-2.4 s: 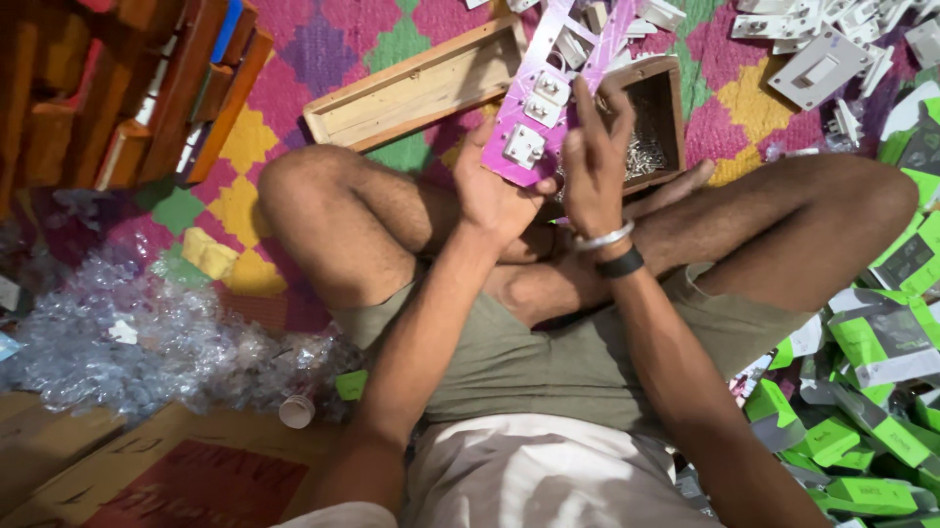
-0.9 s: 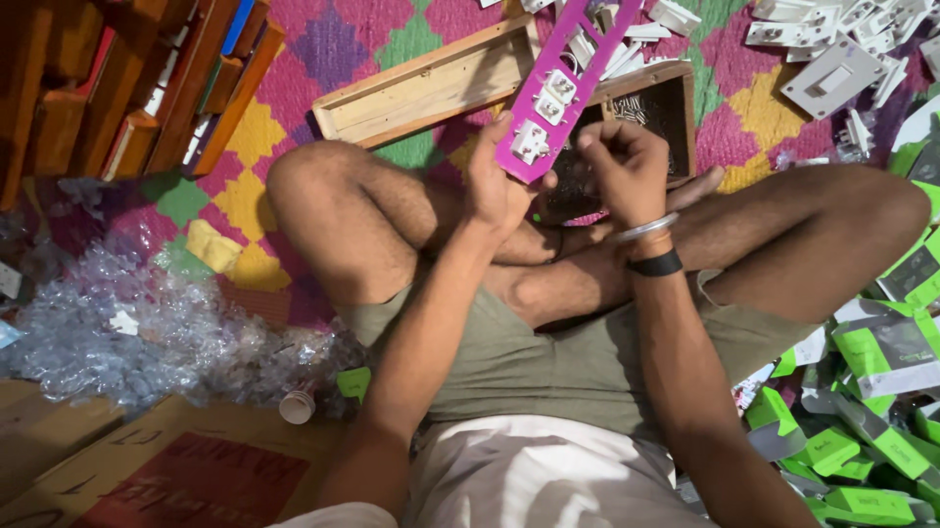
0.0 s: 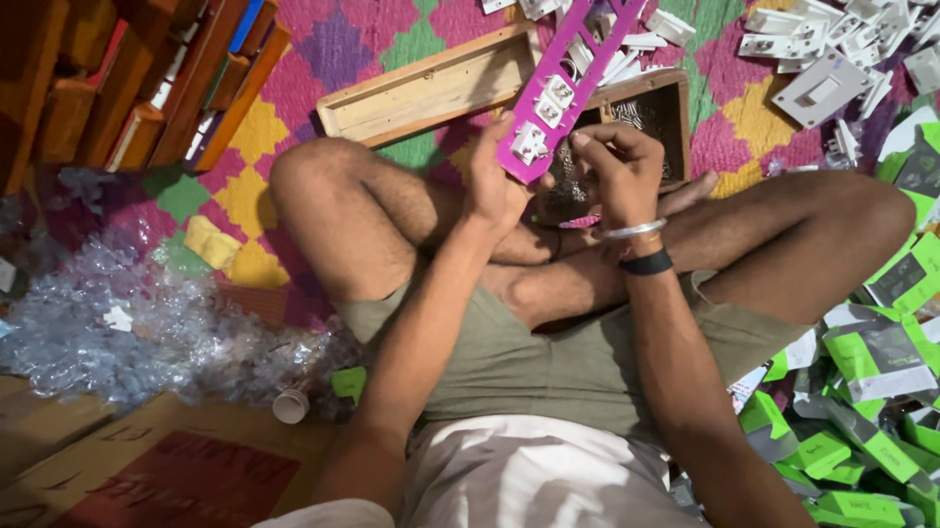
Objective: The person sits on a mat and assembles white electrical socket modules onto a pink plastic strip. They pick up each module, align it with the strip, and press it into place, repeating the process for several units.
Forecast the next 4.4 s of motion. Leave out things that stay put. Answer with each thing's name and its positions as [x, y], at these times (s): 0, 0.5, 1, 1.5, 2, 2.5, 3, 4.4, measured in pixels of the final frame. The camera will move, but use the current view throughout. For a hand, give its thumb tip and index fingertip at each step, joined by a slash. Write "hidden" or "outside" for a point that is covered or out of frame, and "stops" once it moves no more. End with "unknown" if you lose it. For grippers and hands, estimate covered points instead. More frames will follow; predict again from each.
pink plastic strip with switches: [568, 76] [576, 79] [568, 75] [571, 78] [584, 77] [561, 72] [543, 65] [577, 76]
left hand: [501, 116]/[536, 110] [511, 121]/[542, 100] [497, 120]/[537, 116] [499, 120]/[533, 120] [501, 121]/[535, 119] [486, 120]/[525, 110] [482, 108]/[522, 102] [506, 123]/[531, 91]
right hand: [579, 140]/[576, 140] [576, 130]/[574, 140] [568, 134]/[571, 126] [569, 133]/[572, 124] [559, 134]/[586, 137] [563, 170]/[564, 129] [575, 165]/[581, 152] [553, 188]/[551, 175]

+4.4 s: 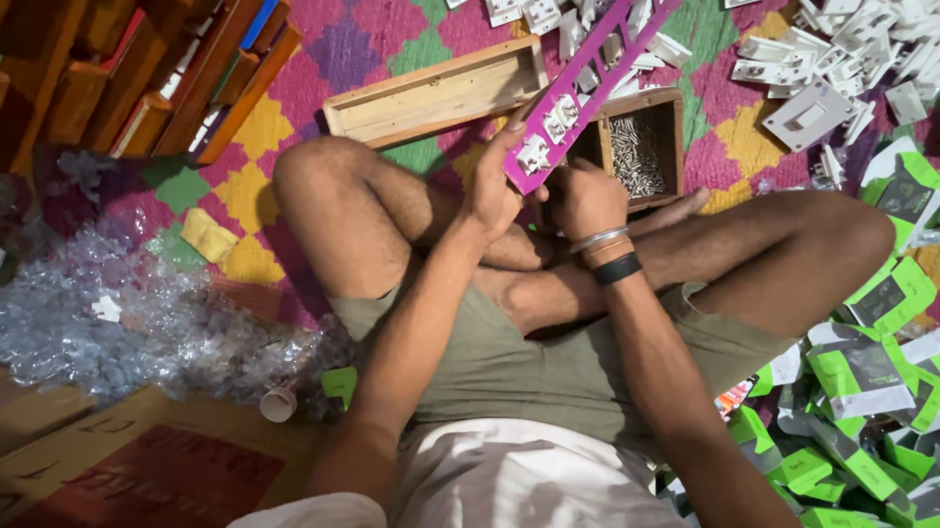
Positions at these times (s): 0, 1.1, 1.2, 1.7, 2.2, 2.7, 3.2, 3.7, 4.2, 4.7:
pink plastic strip with switches: [587, 85] [620, 93] [630, 91] [637, 92] [637, 93] [648, 95] [653, 97] [654, 95] [696, 82] [579, 62]
left hand: [516, 126]/[540, 97] [539, 142]/[569, 109] [544, 143]/[575, 113] [553, 149]/[579, 118] [551, 155]/[581, 113] [561, 162]/[590, 121] [563, 163]/[590, 120] [566, 170]/[593, 124] [581, 187]/[564, 90] [529, 143]/[493, 84]
right hand: [554, 194]/[553, 181] [610, 135]/[616, 129] [608, 131]/[615, 125] [609, 132]/[615, 126] [600, 136]/[610, 132] [618, 125]/[626, 131] [623, 131]/[634, 147] [622, 132]/[629, 151] [646, 126]/[627, 141] [829, 70]/[847, 49]

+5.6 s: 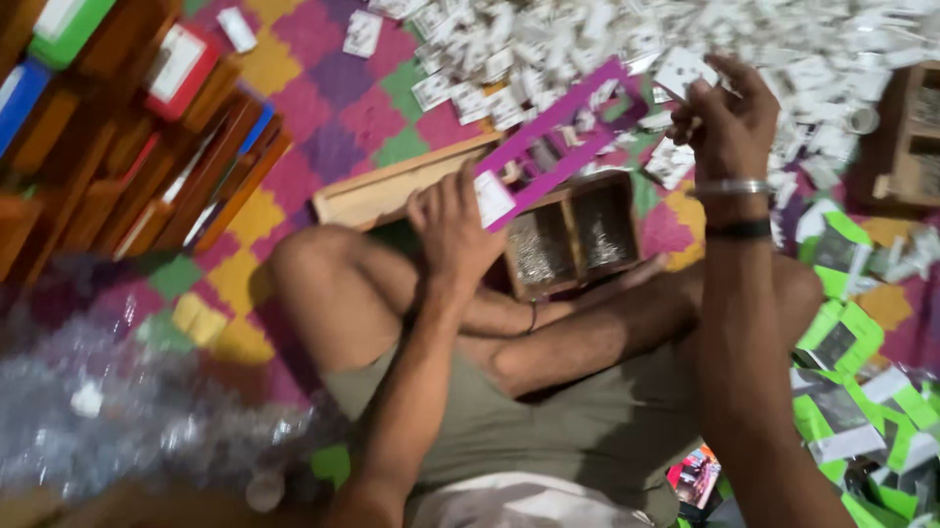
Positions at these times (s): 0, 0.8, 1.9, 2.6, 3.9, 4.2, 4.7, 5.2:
pink plastic strip with switches: [555, 147] [574, 166] [551, 152] [561, 160] [550, 160] [551, 163] [566, 173] [578, 185]
white five-pin socket module: [684, 73] [535, 190] [514, 181] [527, 183] [518, 183] [520, 185] [533, 193] [547, 205]
left hand: [508, 207]/[471, 156] [508, 221]/[496, 163] [506, 212]/[468, 163] [510, 220]/[481, 165] [510, 216]/[475, 167] [506, 219]/[476, 167] [510, 226]/[488, 169] [513, 242]/[507, 177]
right hand: [696, 93]/[712, 73] [547, 192]/[558, 185] [591, 216]/[597, 209] [550, 200]/[553, 193] [603, 212]/[605, 210] [593, 209]/[598, 201] [562, 197]/[563, 189] [556, 188]/[561, 185]

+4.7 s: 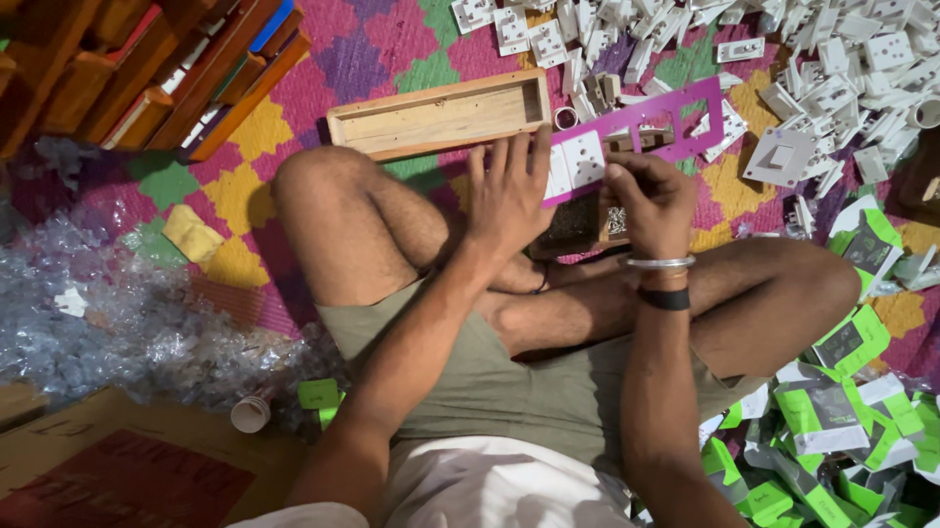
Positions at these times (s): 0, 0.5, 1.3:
pink plastic strip with switches: [626, 142] [635, 158] [641, 120]
white five-pin socket module: [583, 158] [595, 174] [585, 150]
left hand: [549, 191]/[541, 123] [548, 209]/[560, 135] [566, 194]/[550, 125]
right hand: [613, 168]/[616, 159] [610, 157]/[615, 154] [648, 147]/[662, 146]

